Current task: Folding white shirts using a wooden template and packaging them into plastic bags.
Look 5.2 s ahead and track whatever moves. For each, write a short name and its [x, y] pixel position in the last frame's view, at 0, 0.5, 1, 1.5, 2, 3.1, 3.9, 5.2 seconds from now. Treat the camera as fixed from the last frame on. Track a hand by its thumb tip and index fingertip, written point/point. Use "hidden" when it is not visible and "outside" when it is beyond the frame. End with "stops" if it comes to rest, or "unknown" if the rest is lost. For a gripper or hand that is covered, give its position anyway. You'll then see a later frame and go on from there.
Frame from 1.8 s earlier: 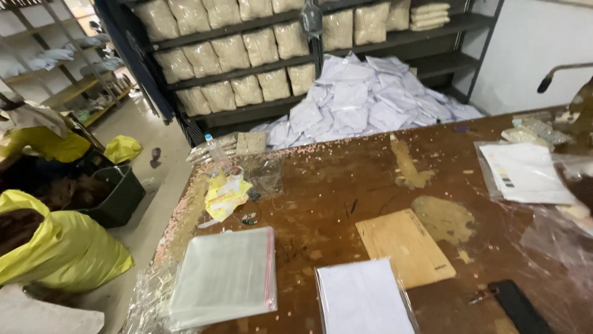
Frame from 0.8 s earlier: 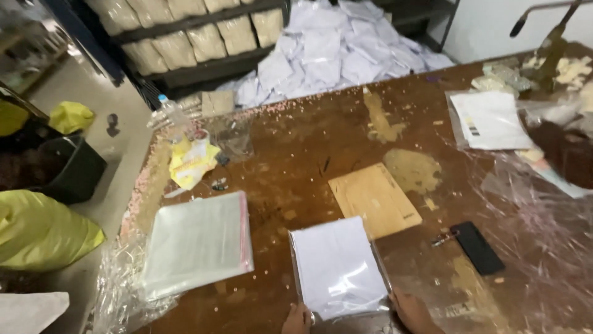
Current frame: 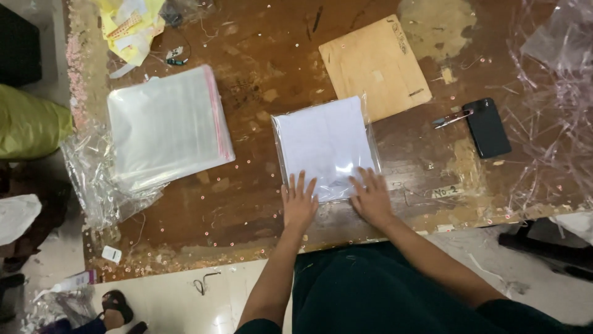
folded white shirt in clear plastic bag: [326, 150] [307, 116] [300, 79] [305, 81] [305, 80] [302, 132] [266, 193] hidden
left hand: [314, 196]/[313, 178] [323, 182]/[316, 165] [323, 181]/[318, 159] [321, 177]/[316, 157] [323, 179]/[317, 157] [321, 185]/[314, 168] [298, 216]/[293, 203] [332, 218]/[320, 195]
right hand: [352, 194]/[349, 176] [340, 176]/[347, 156] [342, 173]/[347, 151] [343, 175]/[347, 153] [344, 174]/[348, 152] [342, 178]/[347, 158] [303, 145]/[303, 137] [349, 231]/[338, 201]

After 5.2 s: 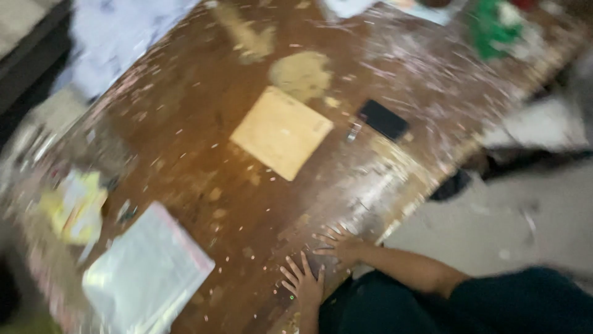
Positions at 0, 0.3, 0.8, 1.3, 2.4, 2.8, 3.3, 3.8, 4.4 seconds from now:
white short-sleeved collared shirt: hidden hidden outside outside outside outside outside [397, 327] [429, 266]
left hand: [322, 267]/[301, 254] [324, 268]/[302, 254] [360, 296]/[356, 270] outside outside outside [467, 249]/[466, 248] [326, 332]/[325, 328] [365, 314]/[363, 316]
right hand: [335, 272]/[312, 252] [336, 277]/[322, 254] [363, 309]/[359, 283] outside outside outside outside [446, 300]/[442, 296] [471, 226]/[469, 220]

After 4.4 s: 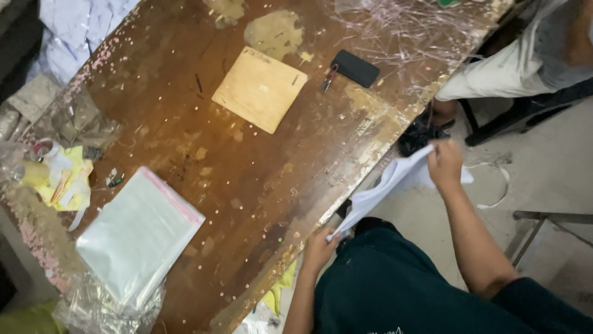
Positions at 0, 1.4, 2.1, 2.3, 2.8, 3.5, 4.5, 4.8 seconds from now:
white short-sleeved collared shirt: [394, 184] [282, 182] [282, 171] [280, 166] [280, 166] [280, 166] [281, 176] [285, 173]
left hand: [339, 235]/[338, 238] [255, 198]/[243, 193] [256, 195]/[242, 187] [257, 196]/[242, 186] [254, 193]/[241, 184] [254, 194]/[242, 185] [249, 195]/[236, 187] [249, 194]/[236, 187]
right hand: [433, 151]/[431, 146] [302, 156]/[303, 142] [276, 114]/[277, 113] [273, 102]/[270, 105] [272, 99]/[267, 100] [273, 75]/[268, 77] [206, 149]/[209, 149] [196, 123]/[198, 126]

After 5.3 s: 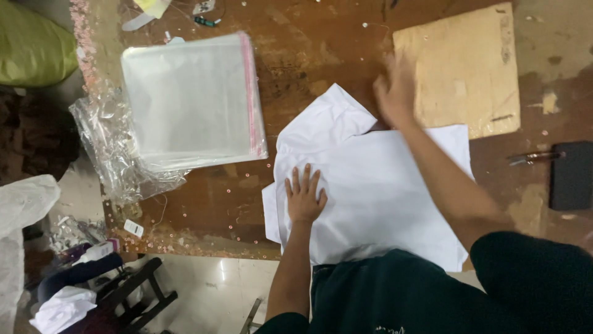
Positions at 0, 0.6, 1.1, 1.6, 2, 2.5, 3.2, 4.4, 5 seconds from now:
right hand: [381, 81]/[385, 56] [469, 137]/[480, 126] [428, 186]/[434, 178] [408, 159]/[418, 150] [420, 146]/[425, 149] [416, 153]/[422, 152] [413, 150]/[422, 151] [424, 139]/[428, 137] [438, 124]/[435, 125]

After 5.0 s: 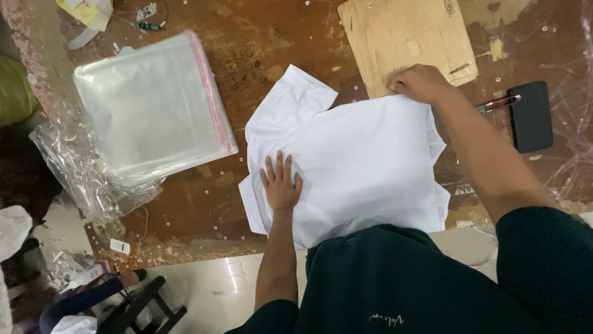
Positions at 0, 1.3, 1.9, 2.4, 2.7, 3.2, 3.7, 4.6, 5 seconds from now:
white short-sleeved collared shirt: [345, 165] [344, 171] [341, 174] [341, 177] [342, 183] [343, 178] [345, 172] [343, 159] [343, 159]
left hand: [295, 174]/[289, 156] [297, 178]/[290, 159] [290, 189]/[281, 170] [304, 247]/[295, 230] [304, 252]/[294, 232] [301, 242]/[290, 226] [305, 219]/[294, 203] [301, 205]/[289, 191] [299, 204]/[287, 189]
right hand: [392, 86]/[391, 88] [401, 170]/[414, 146] [386, 230]/[394, 206] [365, 259]/[371, 237] [373, 250]/[381, 231] [377, 245]/[385, 223] [378, 216]/[385, 195] [432, 65]/[441, 45] [435, 92]/[433, 71]

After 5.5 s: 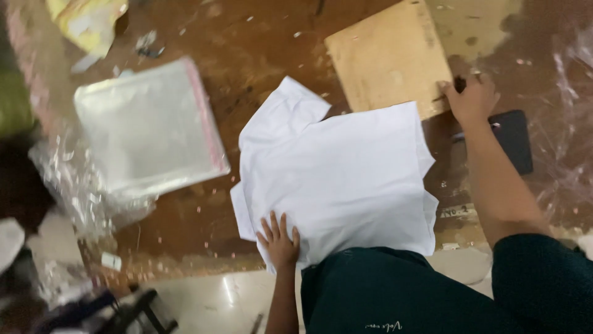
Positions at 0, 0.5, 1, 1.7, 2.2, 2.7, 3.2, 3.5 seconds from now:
wooden template board: [389, 63] [392, 36] [373, 42] [286, 177] [291, 173] [291, 177] [291, 186] [291, 188]
left hand: [294, 228]/[283, 214] [294, 234]/[281, 220] [291, 239]/[279, 224] [245, 262]/[234, 254] [247, 253]/[234, 247] [242, 253]/[232, 244] [240, 263]/[231, 253] [241, 264]/[232, 253]
right hand: [445, 81]/[473, 76] [421, 65]/[442, 40] [401, 81]/[406, 63] [262, 188]/[260, 175] [305, 262]/[302, 240] [314, 260]/[308, 242] [318, 270]/[311, 253] [318, 269]/[313, 254]

